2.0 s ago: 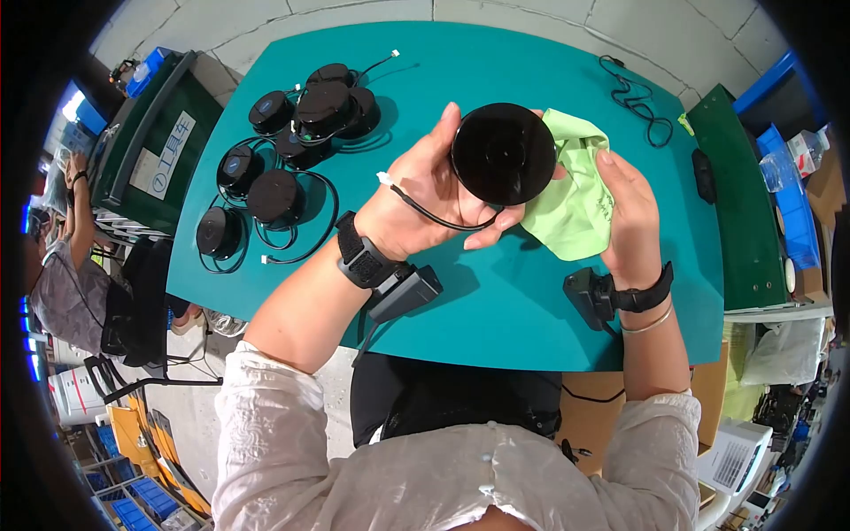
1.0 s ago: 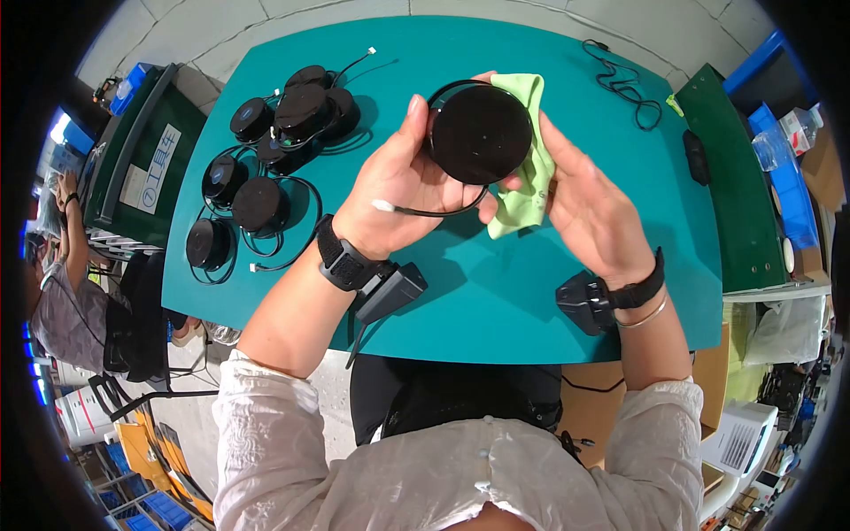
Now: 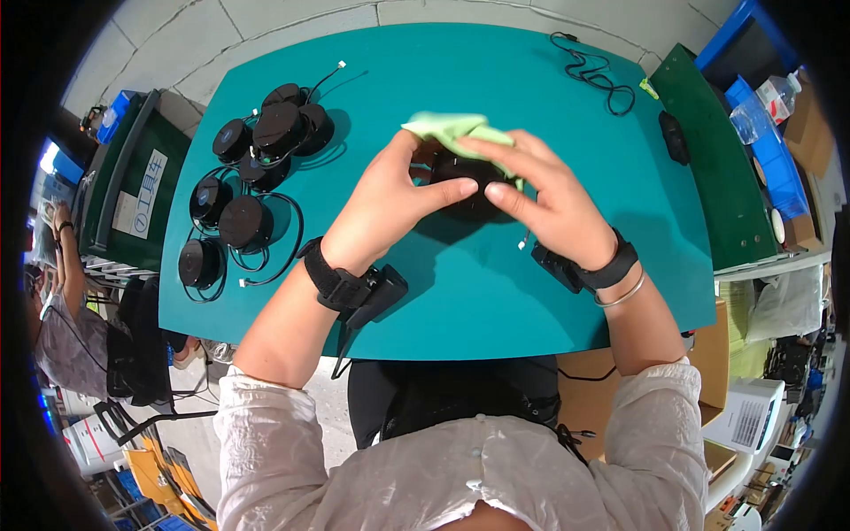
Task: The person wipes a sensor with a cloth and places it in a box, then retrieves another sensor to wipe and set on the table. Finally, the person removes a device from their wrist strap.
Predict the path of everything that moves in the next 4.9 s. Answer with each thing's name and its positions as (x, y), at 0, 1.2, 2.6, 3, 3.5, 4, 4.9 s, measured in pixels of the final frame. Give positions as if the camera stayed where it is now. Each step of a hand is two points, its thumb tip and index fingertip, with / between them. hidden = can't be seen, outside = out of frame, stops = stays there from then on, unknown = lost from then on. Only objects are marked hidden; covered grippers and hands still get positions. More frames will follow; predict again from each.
round black sensor with short cable: (469, 183) (493, 175) (452, 155) (477, 183) (438, 158) (485, 170) (507, 226)
light green cloth: (460, 133) (482, 125) (469, 111) (469, 129) (529, 131) (547, 118) (547, 118)
left hand: (464, 182)/(452, 142) (467, 166)/(469, 158) (430, 141)/(465, 145) (470, 173)/(477, 154) (426, 139)/(446, 139) (404, 113)/(474, 137) (502, 241)/(504, 189)
right hand: (490, 190)/(467, 142) (491, 189)/(492, 124) (476, 214)/(484, 124) (482, 235)/(488, 133) (535, 150)/(540, 127) (553, 126)/(534, 131) (533, 158)/(487, 154)

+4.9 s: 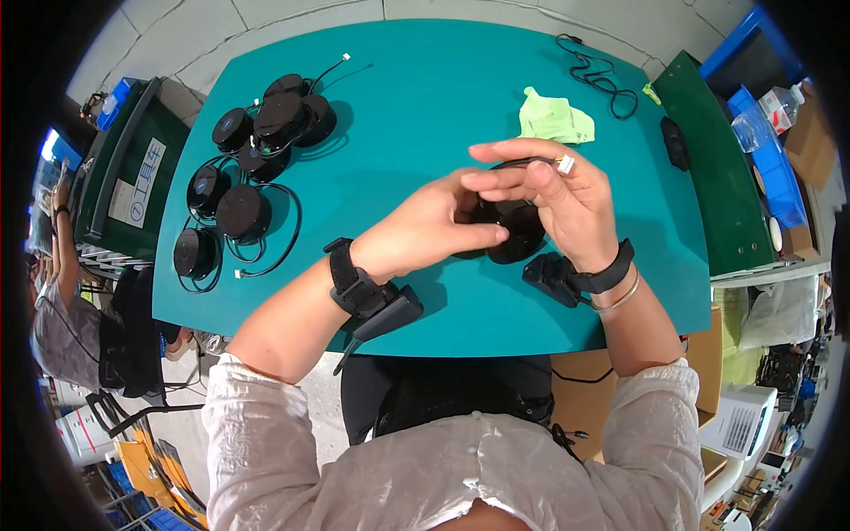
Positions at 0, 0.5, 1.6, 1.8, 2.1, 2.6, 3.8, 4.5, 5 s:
round black sensor with short cable: (510, 223) (432, 137) (427, 119) (415, 108) (472, 171) (526, 116) (469, 208) (500, 144) (515, 154)
left hand: (504, 238)/(507, 186) (400, 114)/(435, 119) (423, 122)/(425, 94) (413, 121)/(409, 81) (469, 208)/(483, 109) (491, 213)/(498, 189) (477, 168)/(485, 161) (429, 119)/(453, 118) (428, 121)/(437, 139)
right hand: (540, 155)/(494, 150) (542, 149)/(525, 139) (496, 217)/(490, 207) (498, 200)/(491, 183) (489, 213)/(495, 141) (534, 135)/(528, 117) (532, 149)/(512, 139) (526, 152)/(513, 107) (551, 133)/(521, 139)

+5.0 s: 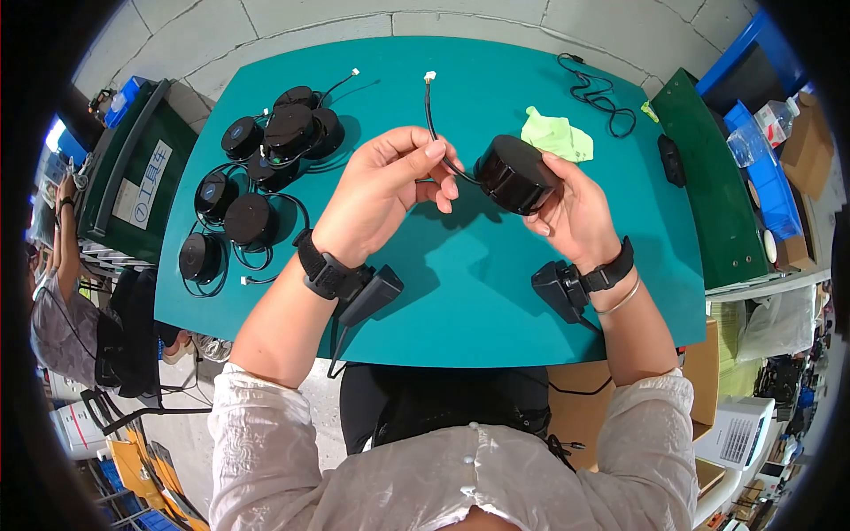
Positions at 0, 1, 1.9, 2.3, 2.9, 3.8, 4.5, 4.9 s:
round black sensor with short cable: (517, 174) (366, 119) (235, 135) stops
round black sensor with long cable: hidden hidden hidden hidden hidden (654, 392) (640, 388) (686, 402)
left hand: (436, 140)/(444, 158) (362, 111)/(356, 92) (230, 124)/(222, 137) (276, 67)/(289, 59) (467, 186)/(481, 191) (420, 162)/(442, 164) (436, 168)/(443, 168) (464, 185)/(475, 184)
right hand: (551, 153)/(522, 159) (533, 157)/(509, 138) (536, 155)/(512, 143) (531, 158)/(511, 151) (693, 328)/(684, 317) (648, 402)/(648, 403) (632, 391)/(650, 388) (684, 400)/(695, 399)

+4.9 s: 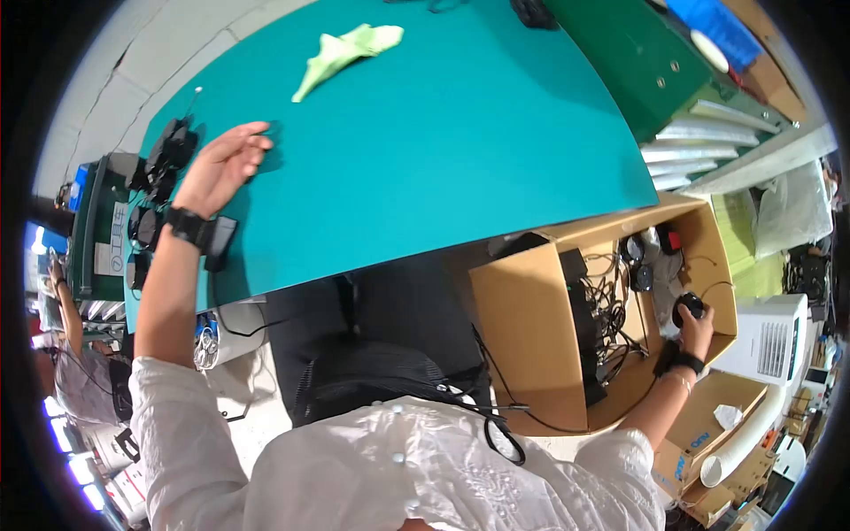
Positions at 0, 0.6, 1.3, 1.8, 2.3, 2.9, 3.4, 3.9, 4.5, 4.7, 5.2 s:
round black sensor with long cable: (688, 309) (209, 101) (233, 101) (236, 100) (232, 120) (228, 119) (249, 117) (222, 110) (226, 114) (219, 112) (236, 78)
light green cloth: (344, 52) (344, 52) (344, 52) (326, 61) (199, 106) (193, 112) (212, 94) (187, 127) (217, 65) stops
left hand: (244, 133)/(265, 127) (140, 117)/(196, 79) (190, 114)/(222, 83) (195, 109)/(228, 89) (208, 119)/(229, 103) (193, 109)/(226, 86) (177, 113)/(240, 88) (198, 116)/(218, 100) (172, 131)/(208, 87) (179, 118)/(208, 87) (192, 122)/(227, 98)
right hand: (683, 306)/(701, 304) (202, 145)/(169, 70) (241, 126)/(229, 57) (335, 77)/(329, 60) (217, 128)/(209, 105) (224, 129)/(203, 112) (226, 90)/(235, 89) (211, 147)/(214, 112) (235, 74)/(242, 66) (216, 80)/(225, 95) (233, 59)/(241, 73)

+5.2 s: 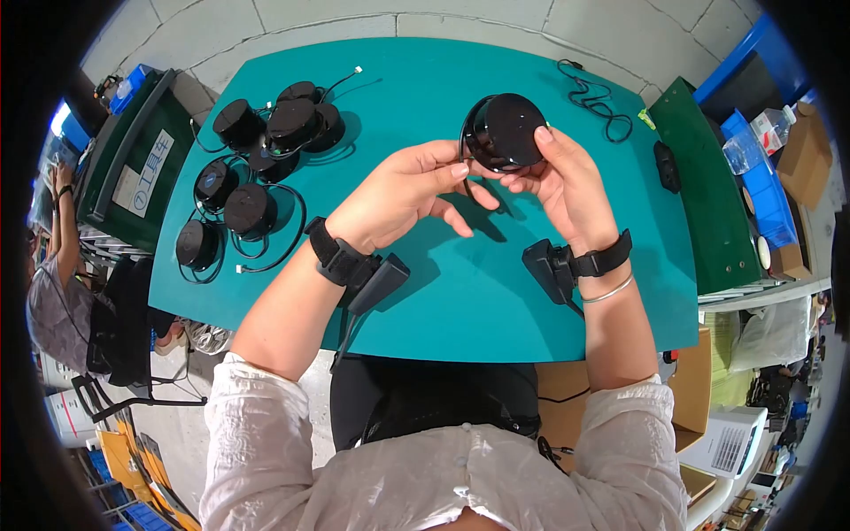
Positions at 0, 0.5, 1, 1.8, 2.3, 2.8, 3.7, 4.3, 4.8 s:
round black sensor with long cable: (505, 133) (468, 157) (431, 113) (447, 148) (463, 210) (470, 207) (461, 179) (455, 177) (455, 172)
left hand: (471, 160)/(494, 151) (470, 157)/(459, 130) (406, 109)/(440, 99) (424, 129)/(445, 119) (463, 191)/(477, 167) (464, 153)/(486, 148) (435, 141)/(475, 163) (425, 133)/(480, 156) (417, 119)/(492, 151)
right hand: (541, 128)/(515, 134) (493, 153)/(490, 132) (490, 155)/(464, 152) (510, 152)/(497, 134) (510, 151)/(488, 146) (489, 159)/(466, 159) (512, 150)/(497, 150) (534, 138)/(540, 143) (541, 142)/(537, 125)

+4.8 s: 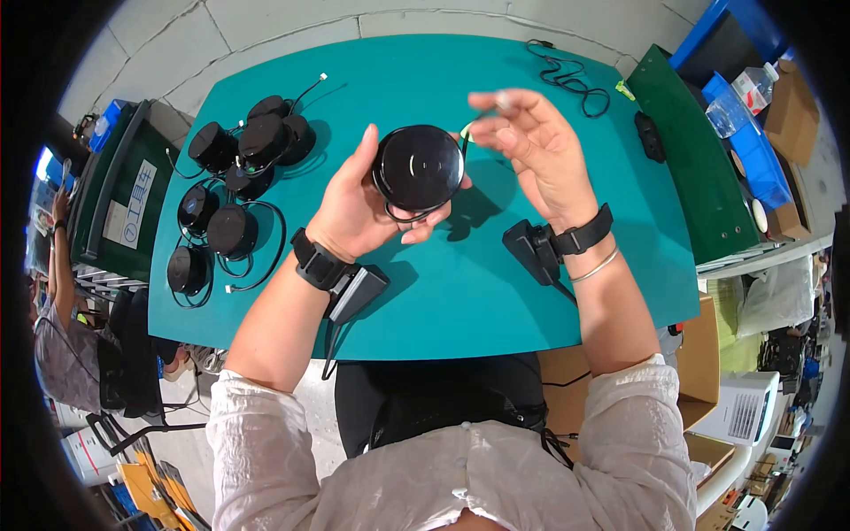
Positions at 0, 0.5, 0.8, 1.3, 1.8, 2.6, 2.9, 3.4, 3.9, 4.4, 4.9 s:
round black sensor with long cable: (418, 169) (402, 150) (424, 180) (436, 194) (447, 160) (426, 183) (438, 152) (382, 155) (392, 146) (418, 134) (358, 115)
light green cloth: (491, 130) (498, 143) (429, 153) (415, 158) (462, 141) (388, 156) (473, 147) (384, 150) (411, 134) (491, 145) (539, 151)
left hand: (374, 120)/(454, 141) (372, 128)/(416, 128) (406, 148)/(450, 162) (413, 149)/(457, 150) (472, 197)/(430, 105) (463, 204)/(455, 150) (392, 127)/(449, 119) (347, 129)/(410, 113) (355, 124)/(407, 119) (384, 125)/(418, 109) (336, 113)/(360, 96)
right hand: (503, 126)/(498, 109) (500, 136)/(498, 127) (422, 178)/(438, 114) (423, 176)/(415, 137) (481, 124)/(443, 126) (433, 166)/(421, 132) (481, 123)/(449, 142) (410, 202)/(411, 114) (413, 220)/(374, 178) (522, 131)/(509, 100) (444, 224)/(426, 217)

